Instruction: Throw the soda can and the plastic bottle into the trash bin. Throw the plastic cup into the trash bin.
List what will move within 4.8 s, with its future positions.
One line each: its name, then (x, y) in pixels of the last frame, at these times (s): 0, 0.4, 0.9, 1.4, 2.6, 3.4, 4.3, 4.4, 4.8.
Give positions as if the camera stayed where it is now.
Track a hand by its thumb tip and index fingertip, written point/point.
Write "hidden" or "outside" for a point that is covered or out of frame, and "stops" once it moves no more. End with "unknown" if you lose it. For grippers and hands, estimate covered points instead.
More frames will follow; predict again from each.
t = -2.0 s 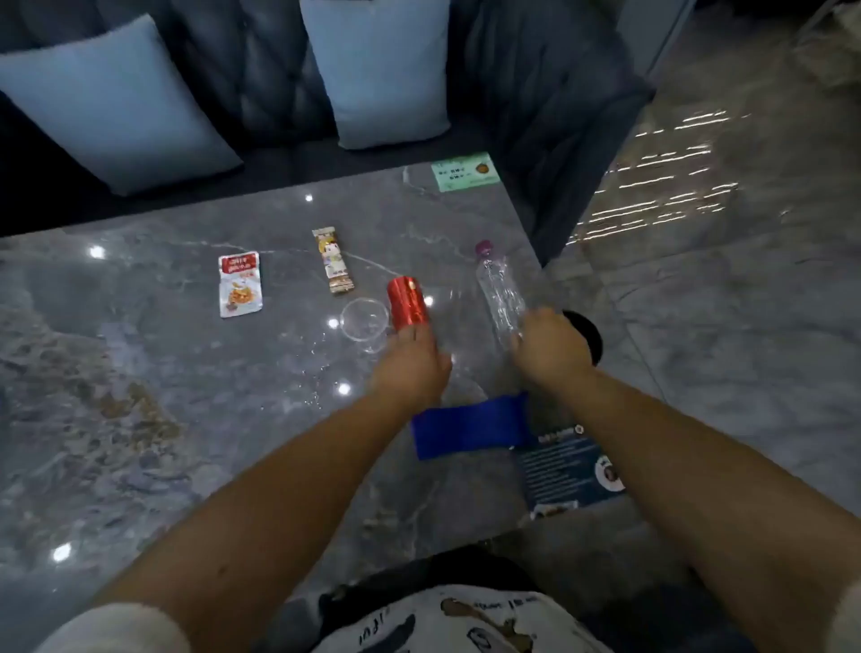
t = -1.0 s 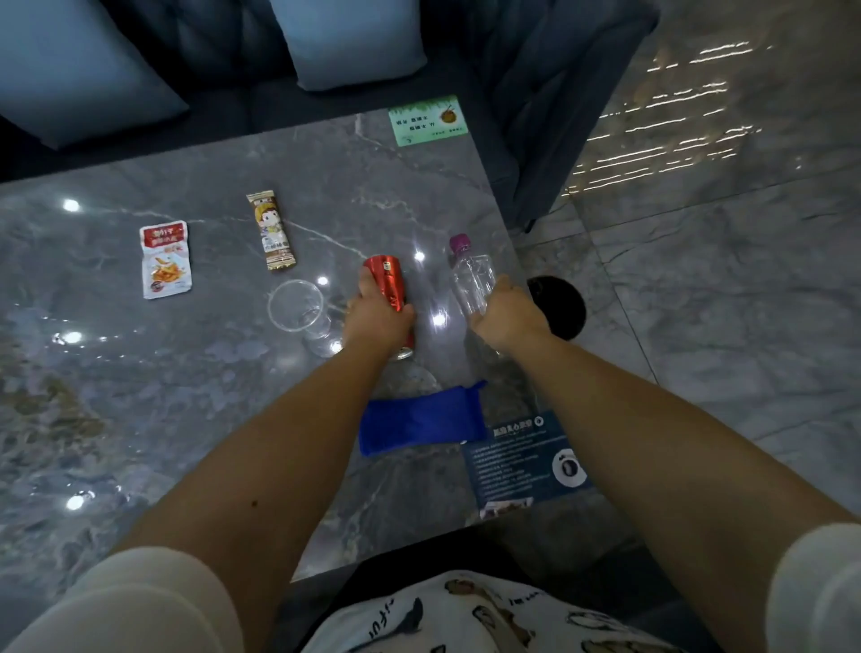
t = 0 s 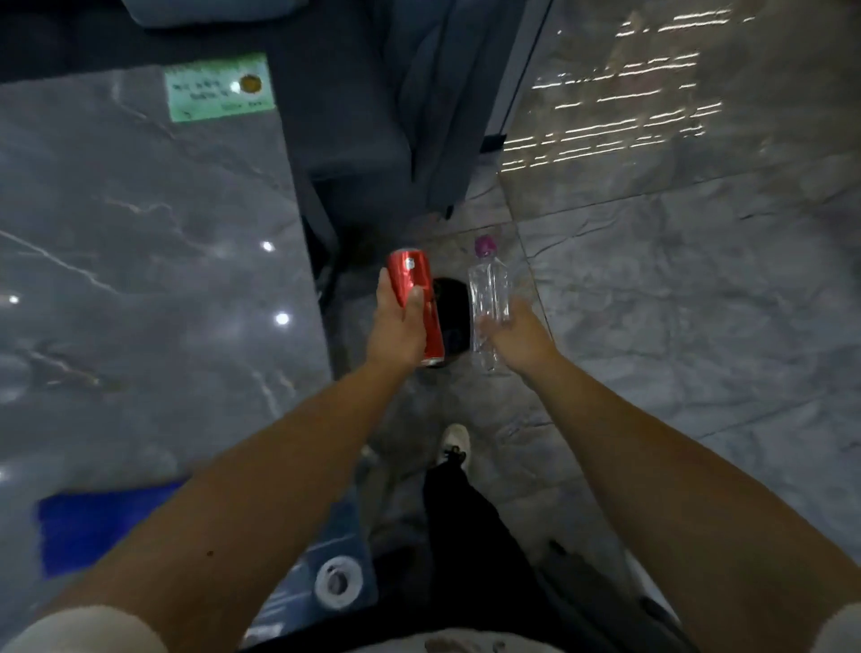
red soda can: (418, 304) (404, 327) (404, 338) (424, 343) (459, 307) stops
clear plastic bottle with purple cap: (490, 303) (473, 303) (452, 310) hidden hidden hidden hidden hidden hidden
clear plastic cup: (11, 377) (11, 377) (11, 377) (11, 377) (11, 377) (11, 377) (141, 217) (254, 177) (436, 226)
left hand: (417, 284)/(382, 268) (414, 307)/(387, 299) (416, 319)/(387, 310) (434, 325)/(409, 320) (409, 371)/(405, 341) (184, 495)/(151, 453) (194, 499)/(164, 458) stops
right hand: (478, 315)/(488, 301) (463, 318)/(470, 312) (440, 325)/(470, 313) (473, 387)/(485, 386) (462, 367)/(463, 373) (190, 351)/(199, 294) (83, 249)/(107, 159) (199, 196)/(245, 121) (405, 233)/(456, 186)

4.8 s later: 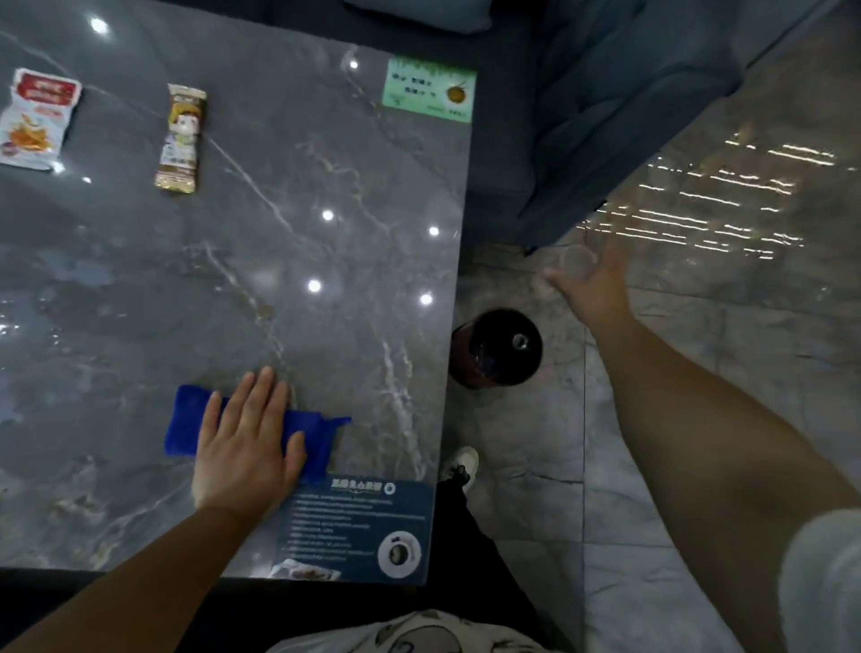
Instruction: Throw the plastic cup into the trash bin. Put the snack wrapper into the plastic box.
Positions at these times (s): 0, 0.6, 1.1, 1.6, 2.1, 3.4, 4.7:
left hand: (298, 431)/(276, 389) (297, 430)/(275, 385) (282, 438)/(267, 382) (186, 506)/(149, 451) outside outside outside
right hand: (546, 269)/(601, 244) (527, 370)/(538, 364) (440, 426)/(447, 414) (304, 457)/(319, 427) (62, 551)/(48, 494) outside outside

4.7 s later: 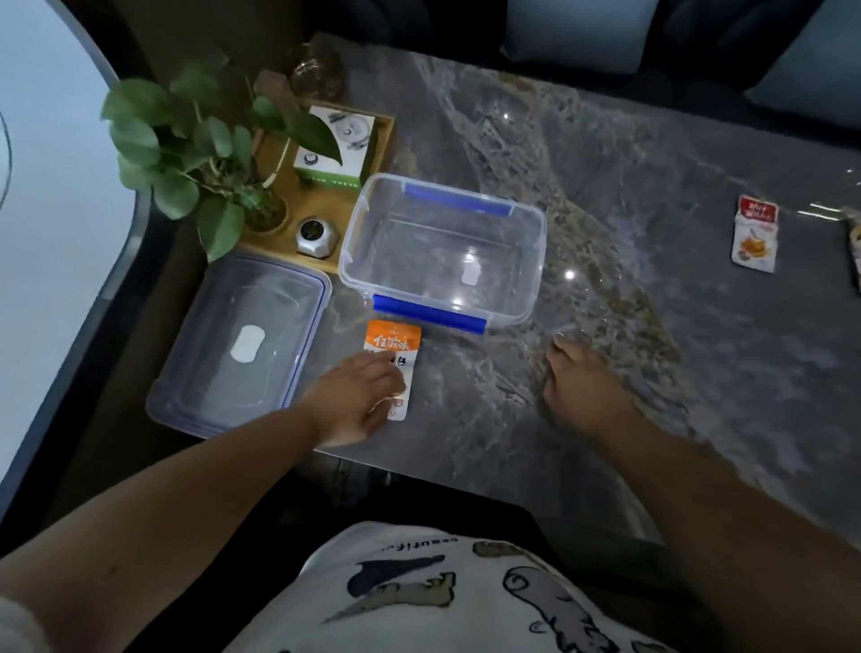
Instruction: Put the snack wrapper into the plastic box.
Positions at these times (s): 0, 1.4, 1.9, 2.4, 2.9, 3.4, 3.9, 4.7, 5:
orange and white snack packet: (391, 364) (396, 338) (418, 259) (419, 259) (402, 250) stops
left hand: (385, 402)/(396, 388) (391, 327)/(385, 318) (408, 248)/(387, 219) (425, 289)/(441, 240) (409, 281)/(423, 228) (453, 272)/(442, 232) (571, 287)/(566, 231) (756, 266)/(737, 233) (774, 252)/(769, 217)
right hand: (550, 381)/(550, 348) (517, 266)/(548, 239) (515, 265)/(546, 235) (521, 265)/(543, 239) (529, 272)/(545, 242) (520, 263)/(530, 254) (631, 308)/(649, 292) (843, 284)/(852, 273) (855, 256)/outside

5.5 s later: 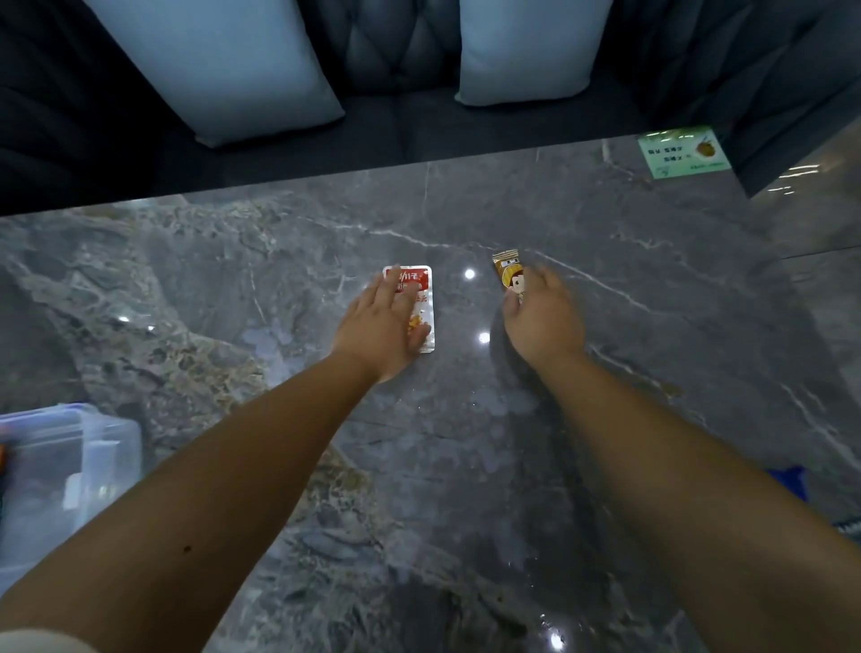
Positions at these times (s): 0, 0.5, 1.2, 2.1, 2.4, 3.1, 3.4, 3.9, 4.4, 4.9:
red and white snack packet: (414, 307) (413, 303) (233, 365) (2, 504) (44, 499) (33, 504) stops
gold snack bar with cartoon wrapper: (513, 279) (517, 306) (365, 348) (24, 497) (32, 495) (43, 490) (45, 491) (74, 494) stops
left hand: (423, 322)/(409, 281) (413, 302)/(394, 287) (214, 348)/(229, 349) outside/(4, 477) (33, 482)/(41, 468) (19, 484)/(9, 462) outside outside outside outside
right hand: (513, 292)/(529, 274) (511, 288)/(513, 296) (353, 313)/(356, 322) (26, 468)/(3, 477) (33, 466)/(14, 473) (30, 468)/(40, 462) (38, 463)/(34, 475) (77, 468)/(79, 466) (86, 511)/(88, 452) (77, 500)/(92, 450)

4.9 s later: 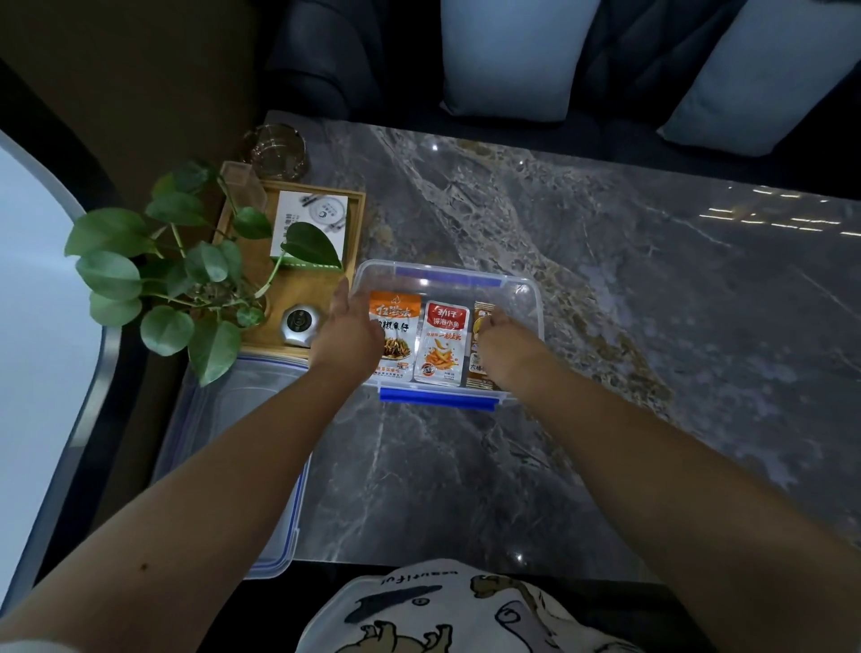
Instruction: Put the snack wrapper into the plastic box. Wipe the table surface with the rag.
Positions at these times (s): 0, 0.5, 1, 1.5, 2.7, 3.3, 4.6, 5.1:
blue rag: hidden outside outside outside outside (809, 436) (544, 245) (560, 350)
left hand: (372, 322)/(369, 274) (448, 335)/(445, 298) (583, 392)/(584, 345) (749, 451)/(746, 403) (840, 554)/(822, 510) (736, 489)/(706, 450) (498, 450)/(455, 429) (501, 450)/(457, 428)
right hand: (489, 348)/(489, 317) (519, 349)/(520, 329) (631, 401)/(641, 357) (796, 472)/(805, 431) outside (844, 406)/(832, 423) (535, 259)/(529, 228) (551, 373)/(536, 341)

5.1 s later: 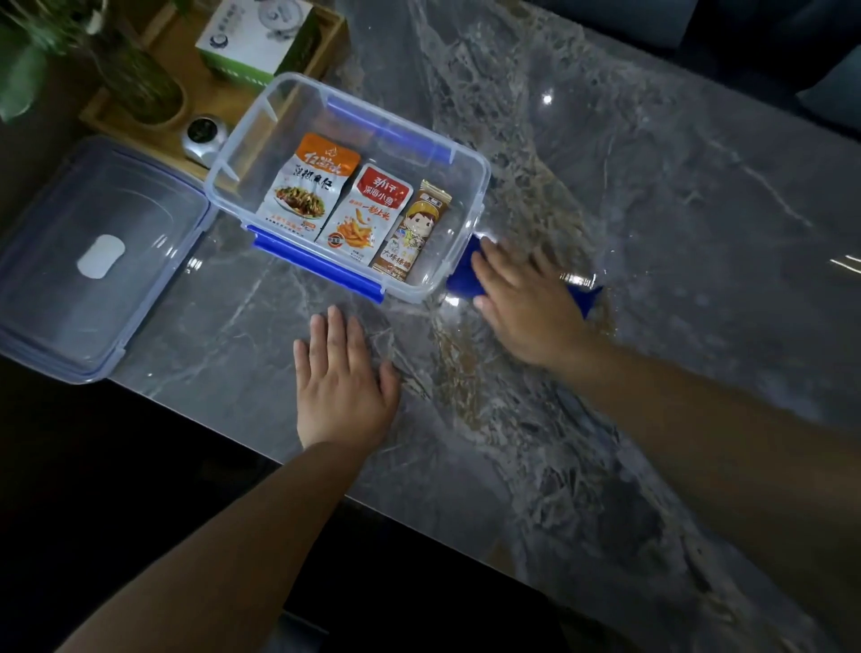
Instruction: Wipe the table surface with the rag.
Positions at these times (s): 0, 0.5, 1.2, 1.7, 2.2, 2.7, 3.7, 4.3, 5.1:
blue rag: (518, 283) (483, 476) (721, 207) (680, 149) (635, 358) (613, 503) outside (786, 287) (768, 585)
left hand: (382, 358)/(345, 317) (380, 356)/(346, 316) (524, 355)/(500, 295) (515, 355)/(491, 299) (514, 349)/(497, 294) (523, 352)/(498, 294) (603, 345)/(573, 292) (603, 346)/(576, 292) (651, 375)/(626, 316)
right hand: (479, 293)/(483, 254) (442, 475)/(428, 439) (716, 170)/(700, 196) (634, 152)/(639, 122) (566, 370)/(558, 331) (542, 500)/(531, 455) (847, 193)/(813, 212) (691, 286)/(682, 250) (652, 533)/(624, 501)

